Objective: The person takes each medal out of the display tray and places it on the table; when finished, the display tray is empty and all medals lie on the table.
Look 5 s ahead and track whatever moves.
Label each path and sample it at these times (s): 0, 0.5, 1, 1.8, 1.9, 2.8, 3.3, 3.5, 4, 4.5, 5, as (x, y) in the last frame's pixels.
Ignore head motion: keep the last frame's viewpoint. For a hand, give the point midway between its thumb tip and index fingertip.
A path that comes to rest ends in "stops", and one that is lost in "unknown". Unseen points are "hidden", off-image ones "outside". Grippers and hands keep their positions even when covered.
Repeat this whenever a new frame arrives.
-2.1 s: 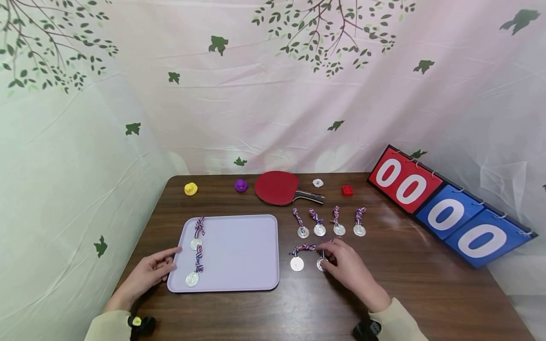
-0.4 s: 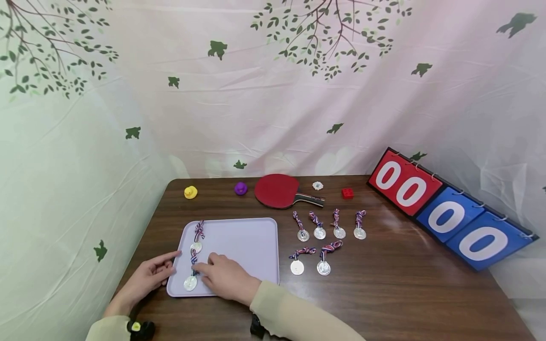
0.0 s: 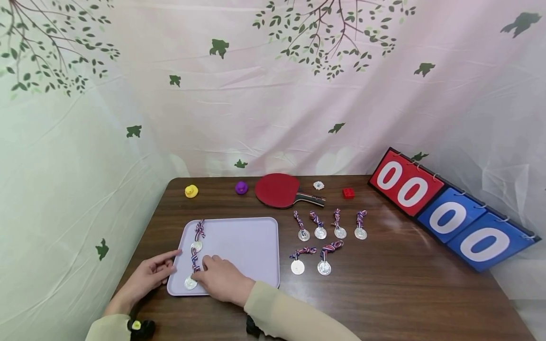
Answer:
silver medal with striped ribbon: (192, 279) (196, 280) (202, 279) (206, 277) (205, 276) (213, 277) (221, 272) (229, 267) (259, 259) (298, 251) (335, 251)
right hand: (195, 283) (198, 282) (202, 284) (208, 283) (208, 283) (214, 278) (222, 274) (230, 269) (264, 260) (305, 252) (343, 251)

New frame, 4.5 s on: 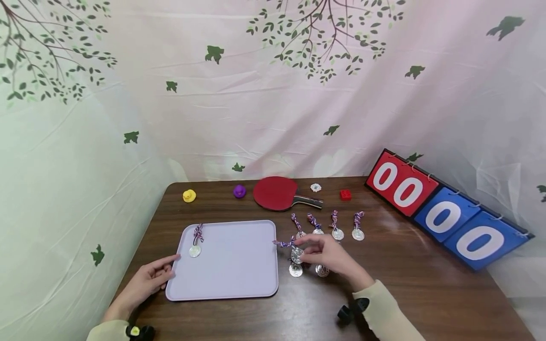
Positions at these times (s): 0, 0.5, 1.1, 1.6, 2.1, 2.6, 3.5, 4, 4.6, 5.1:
silver medal with striped ribbon: (295, 253) (332, 252) (355, 257) (373, 261) (357, 264) stops
right hand: (302, 253) (340, 252) (363, 256) (378, 257) (365, 264) (362, 262) (259, 246) (203, 255) (193, 256) (202, 257)

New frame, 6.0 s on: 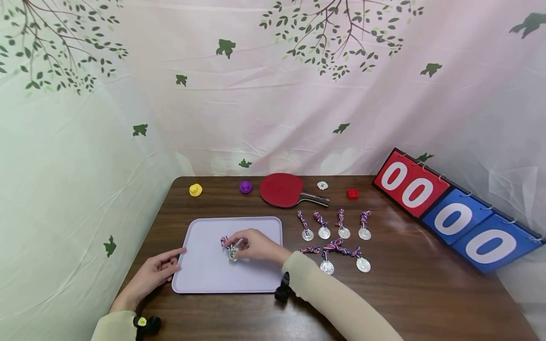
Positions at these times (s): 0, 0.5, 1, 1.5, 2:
silver medal with striped ribbon: (232, 251) (274, 245) (319, 242) (360, 246) (386, 257)
right hand: (232, 254) (275, 247) (325, 245) (369, 248) (394, 259)

